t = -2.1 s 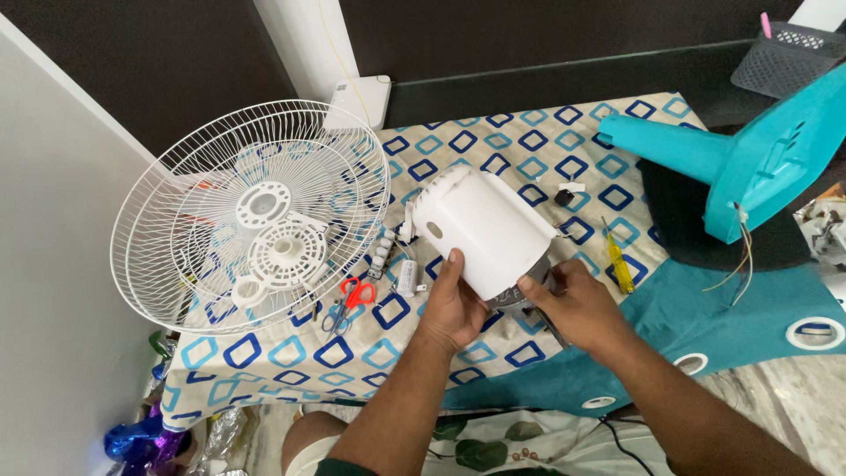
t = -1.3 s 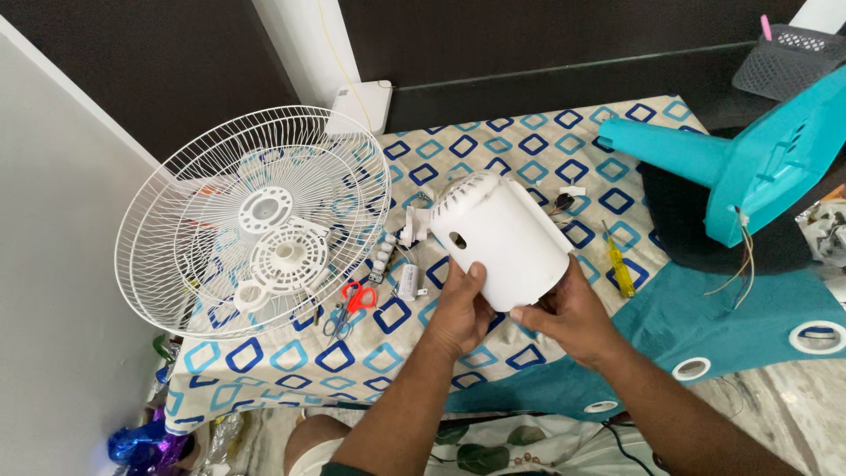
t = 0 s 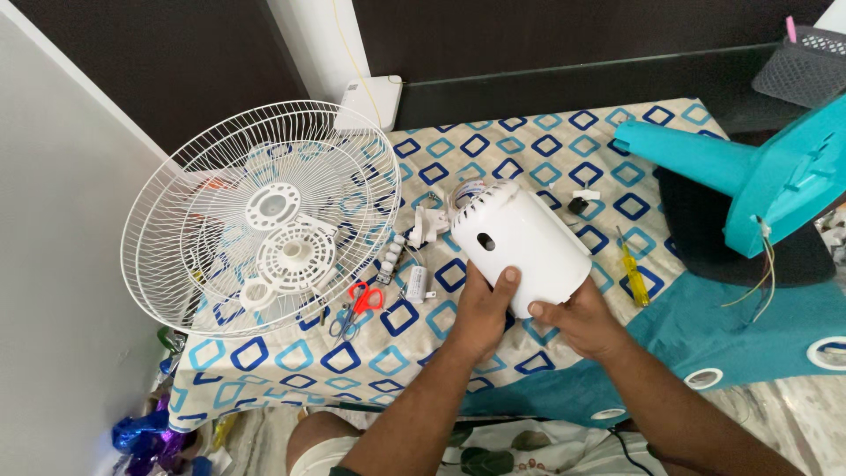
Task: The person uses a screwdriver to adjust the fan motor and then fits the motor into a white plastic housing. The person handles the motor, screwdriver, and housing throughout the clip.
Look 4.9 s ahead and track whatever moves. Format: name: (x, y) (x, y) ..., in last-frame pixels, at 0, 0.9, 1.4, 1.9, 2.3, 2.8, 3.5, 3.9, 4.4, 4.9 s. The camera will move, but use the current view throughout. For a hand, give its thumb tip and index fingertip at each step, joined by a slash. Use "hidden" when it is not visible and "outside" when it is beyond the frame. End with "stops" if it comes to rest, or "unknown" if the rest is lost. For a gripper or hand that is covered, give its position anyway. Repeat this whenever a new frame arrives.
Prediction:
left hand: (514, 266)/(501, 244) (519, 265)/(505, 249) (525, 266)/(485, 230) (493, 249)/(480, 230) (482, 240)/(476, 231) (480, 244)/(476, 243) (475, 243)/(469, 250) (472, 242)/(469, 250) (477, 241)/(469, 245) (478, 242)/(465, 243)
right hand: (532, 305)/(533, 255) (534, 297)/(548, 254) (534, 298)/(541, 258) (530, 299)/(536, 260) (526, 294)/(535, 255) (530, 298)/(553, 249) (565, 279)/(603, 272) (519, 303)/(560, 264) (524, 303)/(546, 276) (524, 302)/(553, 273)

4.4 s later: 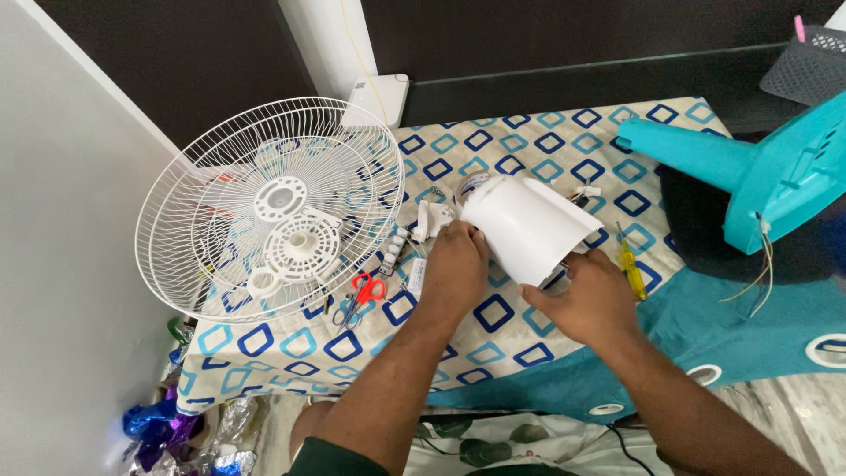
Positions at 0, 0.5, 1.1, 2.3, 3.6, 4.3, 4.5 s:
left hand: (480, 233)/(472, 237) (480, 235)/(467, 236) (480, 239)/(473, 243) (486, 238)/(485, 253) (498, 230)/(495, 250) (489, 248)/(500, 269) (489, 249)/(499, 268)
right hand: (525, 294)/(548, 268) (526, 293)/(554, 265) (543, 248)/(553, 229) (507, 241)/(493, 201) (522, 268)/(489, 209) (512, 268)/(491, 240) (511, 265)/(493, 243)

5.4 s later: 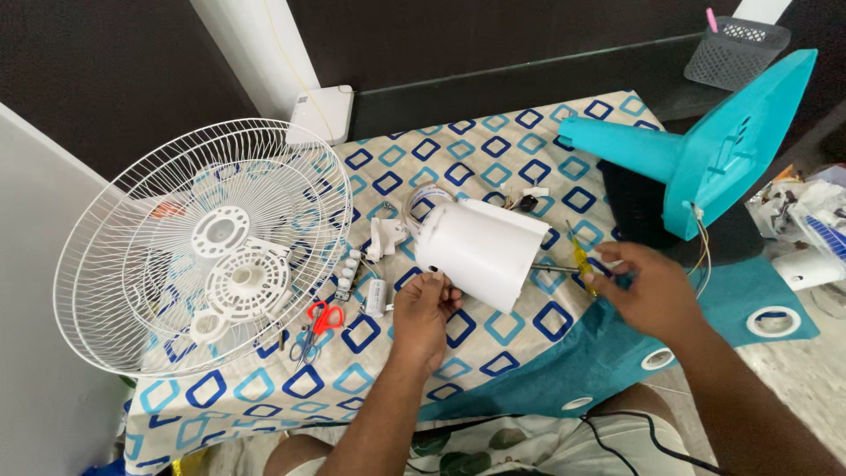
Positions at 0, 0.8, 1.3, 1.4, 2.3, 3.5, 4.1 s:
white plastic motor housing: (481, 251) (492, 259) (496, 284) (496, 287) (478, 260) (472, 252) (471, 252)
left hand: (438, 272)/(447, 286) (469, 289)/(483, 304) (473, 331)/(487, 347) (472, 331)/(487, 348) (462, 284)/(472, 301) (355, 285)/(352, 266) (265, 327)/(266, 304)
right hand: (596, 278)/(603, 251) (592, 278)/(587, 260) (593, 278)/(591, 261) (593, 278)/(592, 261) (481, 304)/(462, 282) (471, 280)/(459, 274) (467, 280)/(458, 272)

